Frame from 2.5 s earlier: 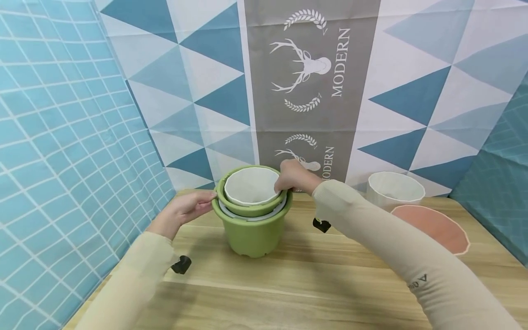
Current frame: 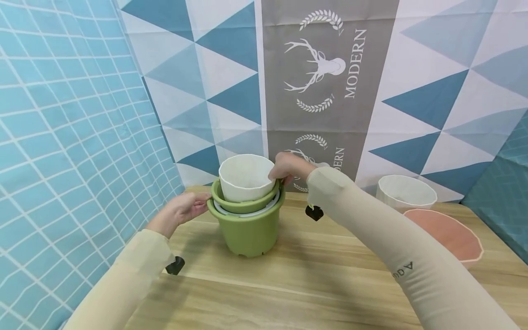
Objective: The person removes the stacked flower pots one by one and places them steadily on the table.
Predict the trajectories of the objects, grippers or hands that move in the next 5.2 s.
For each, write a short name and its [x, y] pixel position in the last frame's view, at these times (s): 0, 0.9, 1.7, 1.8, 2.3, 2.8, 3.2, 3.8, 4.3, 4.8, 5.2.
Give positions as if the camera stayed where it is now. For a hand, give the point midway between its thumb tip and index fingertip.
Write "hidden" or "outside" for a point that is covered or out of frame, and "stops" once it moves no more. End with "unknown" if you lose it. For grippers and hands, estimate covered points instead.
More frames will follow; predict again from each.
white faceted flower pot: [247, 179] [251, 174] [255, 168] [256, 166] [262, 162] [266, 160] stops
right hand: [273, 177] [273, 175] [279, 175] [280, 175] [283, 174] [285, 178] [288, 176] [288, 178] stops

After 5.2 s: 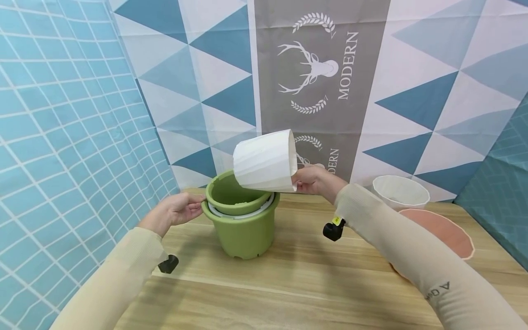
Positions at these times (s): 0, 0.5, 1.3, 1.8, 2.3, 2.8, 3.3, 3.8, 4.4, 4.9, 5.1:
white faceted flower pot: [265, 162] [272, 160] [287, 161] [289, 158] [297, 165] [299, 168] [301, 171] [308, 177] [311, 176] [317, 184] [322, 185]
right hand: [284, 182] [290, 177] [304, 177] [306, 177] [315, 179] [317, 180] [319, 179] [326, 181] [330, 179] [336, 179] [340, 182]

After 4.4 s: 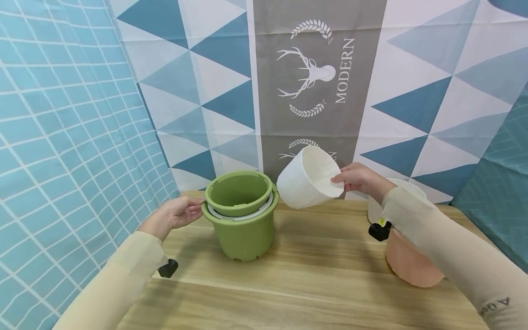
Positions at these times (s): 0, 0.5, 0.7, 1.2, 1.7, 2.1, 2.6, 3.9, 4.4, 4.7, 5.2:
white faceted flower pot: [309, 178] [315, 186] [320, 187] [327, 187] [330, 188] [333, 191] [334, 195] [335, 199] stops
right hand: [328, 181] [333, 181] [338, 184] [345, 185] [348, 186] [352, 186] [354, 187] stops

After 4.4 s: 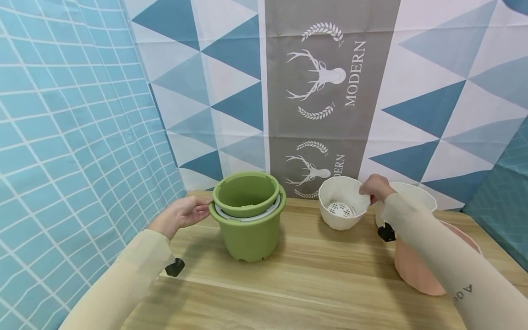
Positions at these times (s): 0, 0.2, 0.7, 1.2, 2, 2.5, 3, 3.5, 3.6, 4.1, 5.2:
right hand: [361, 195] [362, 194] [362, 195] [363, 196] [365, 194] [363, 191] [344, 193] [316, 197] [312, 197] [303, 197] [285, 188]

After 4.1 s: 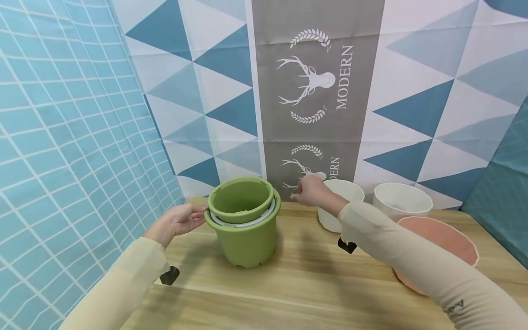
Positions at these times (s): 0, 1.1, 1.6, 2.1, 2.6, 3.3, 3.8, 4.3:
right hand: [294, 200] [276, 191] [273, 198] [270, 196] [268, 195] [265, 192] [268, 190] [269, 189]

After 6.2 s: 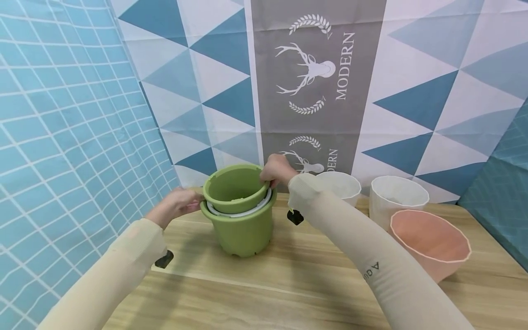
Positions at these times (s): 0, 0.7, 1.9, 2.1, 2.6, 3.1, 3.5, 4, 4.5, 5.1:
small green flower pot: [237, 190] [237, 189] [238, 184] [240, 181] [243, 180] [247, 175] [245, 175] [246, 175] stops
right hand: [264, 180] [264, 181] [263, 175] [264, 174] [267, 175] [273, 173] [274, 181] stops

